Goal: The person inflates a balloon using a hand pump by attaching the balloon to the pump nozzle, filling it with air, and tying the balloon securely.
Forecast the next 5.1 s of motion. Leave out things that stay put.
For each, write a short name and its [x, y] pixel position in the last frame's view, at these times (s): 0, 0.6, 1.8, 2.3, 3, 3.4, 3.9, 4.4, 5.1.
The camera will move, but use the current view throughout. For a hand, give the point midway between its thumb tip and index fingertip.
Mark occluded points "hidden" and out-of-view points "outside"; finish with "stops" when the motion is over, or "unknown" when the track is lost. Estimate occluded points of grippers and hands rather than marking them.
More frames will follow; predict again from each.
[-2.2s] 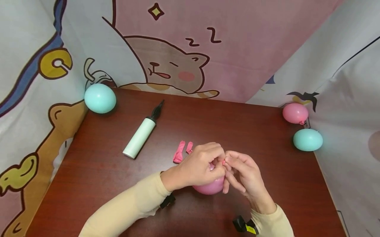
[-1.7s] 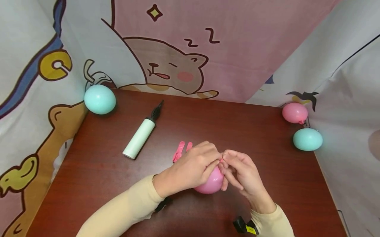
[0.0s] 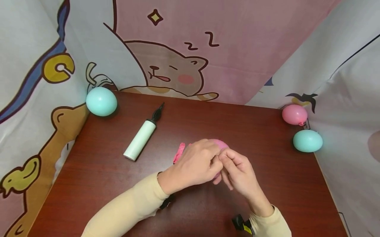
pink balloon: [217, 148] [217, 152] [223, 148] [220, 153] [214, 163] [215, 167] [213, 168] [209, 174] [207, 184]
left hand: [216, 162] [218, 168] [207, 167] [207, 162] [208, 163] [206, 167] [202, 163] [217, 170] [217, 179]
right hand: [224, 164] [220, 169] [217, 164] [213, 160] [214, 165] [223, 163] [232, 163] [222, 171] [221, 179]

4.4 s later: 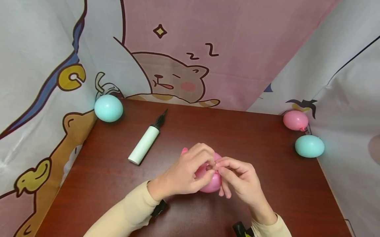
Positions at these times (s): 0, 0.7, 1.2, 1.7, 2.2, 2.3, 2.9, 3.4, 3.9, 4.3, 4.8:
pink balloon: [210, 174] [206, 186] [188, 195] hidden hidden hidden hidden [221, 135] [228, 142] [251, 152] [255, 156]
left hand: [217, 170] [217, 179] [217, 176] [216, 169] [210, 157] [210, 156] [207, 158] [194, 146] [198, 154] [204, 162] [209, 164]
right hand: [222, 171] [221, 179] [220, 173] [220, 168] [219, 164] [217, 164] [223, 160] [235, 156] [236, 155] [228, 154] [231, 155]

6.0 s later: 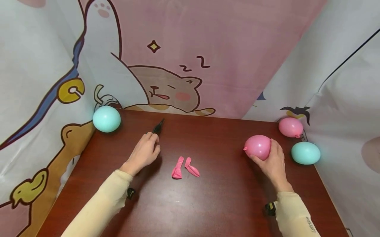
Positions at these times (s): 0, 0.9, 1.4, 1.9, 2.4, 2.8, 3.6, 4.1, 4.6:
pink balloon: [258, 147] [243, 124] stops
mint and black hand pump: [145, 146] [147, 147] [148, 146] [154, 148] [173, 158] [177, 166] [182, 171] [187, 172] [188, 173]
pink balloon: [192, 169] [192, 169] [192, 166] [195, 162] [217, 153] [222, 144] [219, 148] [223, 142] [229, 142]
left hand: [162, 145] [154, 137] [155, 141] [162, 143] [181, 156] [187, 166] [193, 170] [200, 169] [201, 170]
right hand: [266, 148] [240, 149] [195, 169] [201, 164] [220, 154] [224, 148] [217, 150] [220, 145] [220, 142]

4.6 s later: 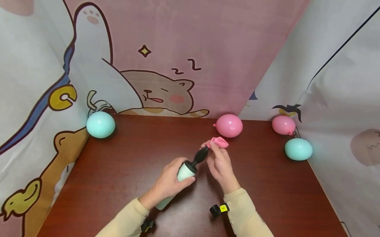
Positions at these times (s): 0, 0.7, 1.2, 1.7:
mint and black hand pump: [183, 175] [188, 175] [193, 175] [190, 178]
pink balloon: [219, 142] [233, 127] [240, 130] [234, 132]
left hand: [196, 171] [198, 175] stops
right hand: [214, 143] [225, 138] [230, 141] [226, 142]

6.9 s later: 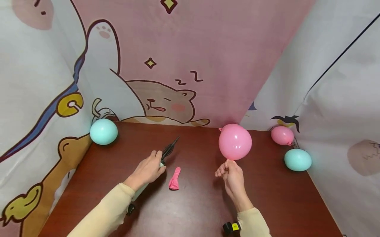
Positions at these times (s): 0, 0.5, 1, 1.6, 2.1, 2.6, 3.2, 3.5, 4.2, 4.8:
mint and black hand pump: [154, 170] [154, 161] [153, 160] stops
pink balloon: [235, 143] [217, 147] [211, 147] [202, 144] [203, 145] [188, 137] [198, 146] [196, 151] [195, 140] [213, 164]
left hand: [167, 164] [166, 157] [170, 153] [208, 169] [207, 167] [196, 152] [199, 166] [200, 167] [193, 160] [205, 173]
right hand: [230, 164] [222, 171] [217, 171] [203, 169] [200, 172] [199, 176] [207, 169] [201, 170] [196, 176] [196, 168]

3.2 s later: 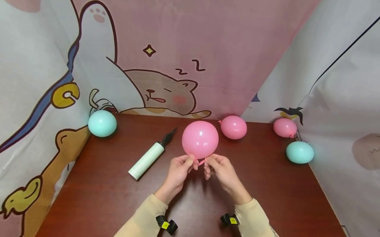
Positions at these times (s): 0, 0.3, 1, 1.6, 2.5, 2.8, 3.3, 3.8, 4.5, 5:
pink balloon: [200, 140] [197, 145] [197, 133] [216, 158] [204, 160] [201, 162] [202, 162] [204, 153] [200, 166] [199, 169]
left hand: [201, 160] [202, 161] [195, 154] [207, 168] [198, 170] [195, 166] [197, 163] [201, 167] [208, 162] [215, 163]
right hand: [209, 163] [203, 164] [198, 170] [198, 163] [208, 175] [213, 174] [216, 166] [206, 161] [212, 173] [217, 171]

